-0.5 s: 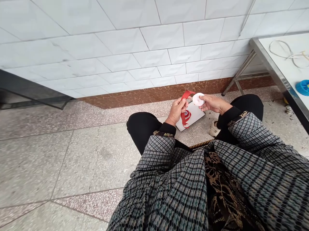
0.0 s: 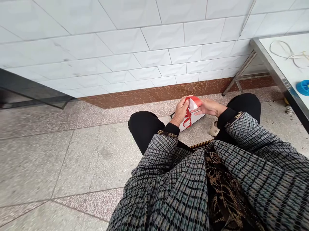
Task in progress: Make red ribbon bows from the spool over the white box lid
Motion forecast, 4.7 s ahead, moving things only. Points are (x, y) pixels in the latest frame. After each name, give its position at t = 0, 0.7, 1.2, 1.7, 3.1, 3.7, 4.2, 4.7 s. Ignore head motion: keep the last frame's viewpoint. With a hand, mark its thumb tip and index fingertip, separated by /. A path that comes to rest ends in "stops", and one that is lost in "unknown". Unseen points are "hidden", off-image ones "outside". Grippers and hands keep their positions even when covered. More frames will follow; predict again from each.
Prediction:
white spool of red ribbon: (195, 103) (195, 105) (193, 105) (194, 104) (194, 113) (194, 113) (194, 113) (194, 110)
left hand: (189, 98)/(193, 97) (187, 101)/(192, 99) (187, 101)/(190, 99) (191, 99)/(191, 109) (192, 111)/(191, 113) (191, 111)/(191, 113) (190, 111)/(190, 113) (191, 105)/(190, 106)
right hand: (191, 100)/(190, 103) (192, 96)/(189, 103) (190, 105)/(188, 102) (195, 109)/(193, 101) (187, 108)/(191, 114) (189, 118)/(189, 113) (189, 117)/(192, 116) (191, 110)/(191, 110)

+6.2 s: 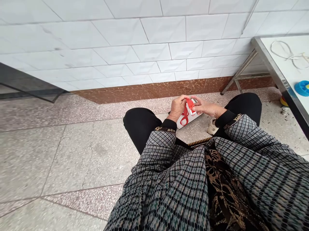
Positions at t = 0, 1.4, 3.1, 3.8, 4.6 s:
white spool of red ribbon: (191, 105) (197, 96) (197, 97) (198, 97) (199, 96)
left hand: (185, 100)/(189, 100) (193, 96)/(195, 105) (196, 98)/(193, 109) (198, 102)/(196, 107) (198, 101)/(193, 107)

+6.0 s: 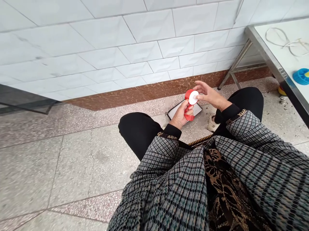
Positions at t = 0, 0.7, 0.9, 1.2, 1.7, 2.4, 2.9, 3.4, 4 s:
white spool of red ribbon: (192, 97) (195, 95) (196, 96) (197, 96) (197, 100) (199, 110) (190, 99) stops
left hand: (191, 96)/(190, 103) (194, 96)/(192, 107) (198, 102)/(195, 107) (199, 104)/(195, 108) (197, 107)/(194, 111) (199, 102)/(198, 113) (185, 93)/(194, 102) (184, 92)/(194, 100) (186, 94)/(191, 103)
right hand: (193, 99)/(190, 87) (196, 97)/(194, 97) (196, 98)/(194, 96) (195, 99)/(194, 96) (196, 104)/(194, 99) (199, 111)/(199, 109) (193, 105)/(190, 100) (194, 100)/(191, 95) (192, 102)/(194, 93)

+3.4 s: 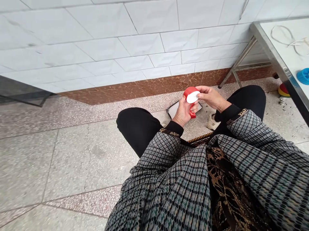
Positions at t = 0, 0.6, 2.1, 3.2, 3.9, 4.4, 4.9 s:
white spool of red ribbon: (192, 95) (192, 96) (198, 93) (199, 106) (192, 98) stops
left hand: (185, 88)/(195, 97) (188, 90)/(193, 99) (197, 96)/(195, 103) (199, 98)/(199, 107) (189, 92)/(193, 100) (190, 95)/(192, 102) (190, 92)/(195, 100)
right hand: (196, 96)/(192, 91) (193, 99)/(196, 90) (200, 95)/(196, 91) (196, 108)/(201, 104) (194, 100)/(197, 92) (196, 98)/(199, 96) (195, 103)/(192, 99)

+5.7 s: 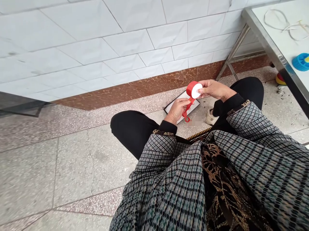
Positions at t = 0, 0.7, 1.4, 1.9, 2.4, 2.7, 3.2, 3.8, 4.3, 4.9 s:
white spool of red ribbon: (195, 90) (193, 91) (185, 86) (187, 90) (185, 88) (186, 87) (185, 90) (174, 78) (173, 77) (175, 73)
left hand: (193, 101)/(191, 103) (193, 101)/(188, 104) (183, 97)/(182, 96) (180, 81)/(181, 94) (184, 80)/(179, 93) (181, 79)/(182, 92) (186, 82)/(182, 91) (168, 71)/(177, 80) (182, 82)/(179, 85) (183, 79)/(179, 85)
right hand: (194, 93)/(194, 91) (194, 94)/(192, 91) (186, 88)/(187, 86) (188, 89)/(187, 90) (188, 86)/(187, 88) (189, 86)/(188, 88) (186, 90)/(185, 90) (176, 81)/(174, 75) (173, 81)/(173, 75) (174, 74)/(176, 73)

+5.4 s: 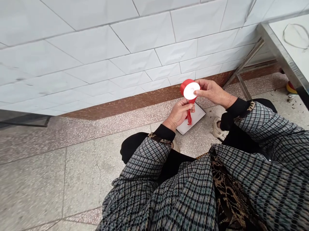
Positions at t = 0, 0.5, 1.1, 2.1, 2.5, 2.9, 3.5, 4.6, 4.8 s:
white spool of red ribbon: (190, 89) (192, 89) (192, 98) (187, 95) (192, 92) (197, 98) (198, 105) (199, 91) (197, 90)
right hand: (190, 93)/(190, 90) (190, 91)/(190, 92) (189, 97)/(192, 100) (191, 95)/(188, 92) (192, 95)/(191, 90) (196, 102)/(197, 97) (198, 107)/(198, 104) (198, 91)/(198, 89) (197, 90)/(195, 89)

